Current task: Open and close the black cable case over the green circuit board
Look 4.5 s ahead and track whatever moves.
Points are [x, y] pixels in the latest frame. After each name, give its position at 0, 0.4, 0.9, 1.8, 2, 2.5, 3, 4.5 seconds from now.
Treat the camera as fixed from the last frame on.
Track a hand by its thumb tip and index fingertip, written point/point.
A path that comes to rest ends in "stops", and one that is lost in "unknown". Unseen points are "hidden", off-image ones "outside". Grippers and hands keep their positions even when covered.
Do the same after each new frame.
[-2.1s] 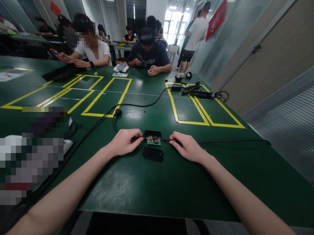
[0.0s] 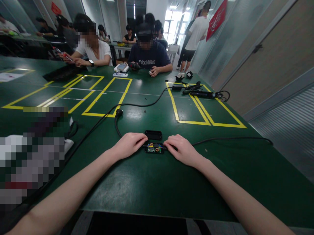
black cable case lid: [154, 134] [154, 134] [154, 134] [153, 138] [154, 138] [155, 138] [155, 138] [154, 148]
left hand: [146, 139]/[147, 143] [146, 141]/[146, 143] [148, 143]/[149, 143] [151, 148]/[152, 144] [151, 147]/[152, 143] [151, 147]/[152, 144] [151, 147]/[152, 144] [151, 158]/[150, 147]
right hand: [166, 144]/[165, 150] [166, 144]/[165, 148] [163, 143]/[160, 139] [164, 143]/[160, 143] [163, 143]/[160, 143] [163, 142]/[161, 144] [164, 142]/[159, 134] [160, 154]/[156, 148]

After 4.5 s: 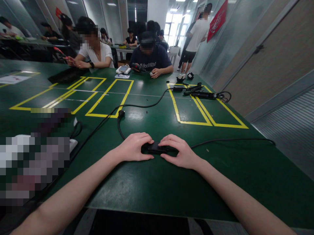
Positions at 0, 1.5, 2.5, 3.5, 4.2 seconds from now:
green circuit board with black power cable: [156, 150] [158, 147] [157, 148] [160, 149] [171, 133]
black cable case lid: [156, 148] [158, 145] [157, 146] [160, 147] [171, 131]
black cable case base: [156, 152] [158, 149] [157, 150] [160, 151] [170, 136]
left hand: [153, 158]/[152, 147] [154, 149]/[153, 143] [156, 152]/[160, 141] [155, 152]/[161, 144] [153, 143]/[163, 134]
right hand: [162, 154]/[158, 148] [159, 151]/[157, 145] [160, 150]/[158, 145] [161, 150]/[157, 144] [172, 140]/[175, 136]

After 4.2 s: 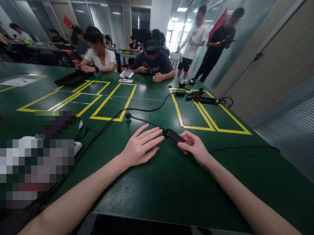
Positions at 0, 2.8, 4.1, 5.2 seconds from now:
green circuit board with black power cable: [175, 137] hidden [165, 158] [163, 152]
black cable case lid: [175, 136] hidden [161, 144] [161, 138]
black cable case base: [174, 140] hidden [166, 173] [162, 168]
left hand: [157, 147]/[167, 138] [159, 154]/[163, 151] [160, 173]/[164, 145] [157, 170]/[162, 142]

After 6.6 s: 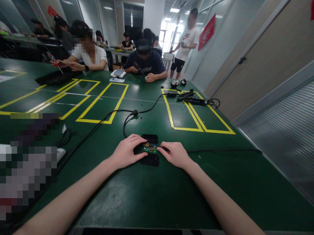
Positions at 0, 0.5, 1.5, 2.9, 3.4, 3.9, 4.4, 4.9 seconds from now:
left hand: [146, 153]/[147, 142] [146, 149]/[148, 144] [141, 145]/[144, 139] [137, 145]/[124, 150] [141, 150]/[141, 151] [140, 150]/[140, 155] [144, 151]/[142, 153] [148, 163]/[149, 148]
right hand: [157, 148]/[161, 152] [157, 147]/[161, 150] [156, 152]/[153, 140] [163, 145]/[176, 152] [165, 150]/[164, 155] [164, 150]/[162, 155] [162, 147]/[160, 151] [161, 147]/[152, 142]

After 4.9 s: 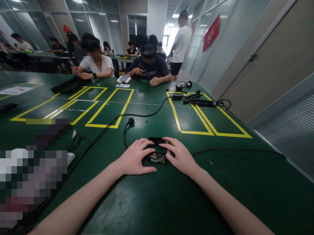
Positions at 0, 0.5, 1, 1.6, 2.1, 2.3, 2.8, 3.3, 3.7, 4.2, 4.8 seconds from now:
black cable case lid: [156, 142] [157, 147] [158, 148] [158, 147] [158, 148] [158, 149] [156, 154] [156, 156] stops
left hand: [155, 168]/[156, 152] [155, 165]/[156, 154] [155, 166]/[156, 156] [151, 164]/[152, 146] [152, 164]/[153, 144] [152, 164]/[152, 146] [152, 165]/[151, 154] [153, 162]/[152, 155] [152, 163]/[153, 155] [156, 164]/[155, 155] [157, 164]/[157, 156]
right hand: [168, 151]/[159, 146] [167, 152]/[159, 155] [166, 150]/[163, 147] [167, 149]/[163, 144] [166, 150]/[162, 146] [166, 151]/[163, 149] [165, 160]/[165, 159] [165, 163]/[164, 158] [164, 163]/[162, 158] [163, 163]/[159, 157] [160, 164]/[157, 156]

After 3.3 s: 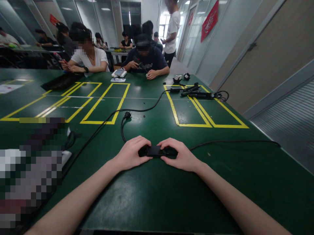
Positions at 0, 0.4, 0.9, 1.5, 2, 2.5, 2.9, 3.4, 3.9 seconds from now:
green circuit board with black power cable: [155, 153] [155, 153] [156, 154] [157, 153] [157, 153] [158, 154] [158, 155] [161, 156] [163, 155]
black cable case lid: [155, 150] [155, 150] [156, 152] [157, 151] [157, 151] [158, 152] [158, 153] [161, 154] [163, 153]
black cable case base: [155, 156] [155, 156] [156, 157] [157, 156] [157, 156] [158, 156] [158, 157] [161, 158] [163, 157]
left hand: [151, 156]/[150, 150] [150, 158]/[151, 149] [155, 159]/[153, 149] [156, 158]/[155, 150] [155, 158]/[157, 148] [156, 158]/[159, 149] stops
right hand: [163, 157]/[162, 152] [162, 157]/[161, 152] [162, 157]/[157, 151] [159, 158]/[155, 151] [158, 158]/[157, 151] [158, 158]/[158, 151] stops

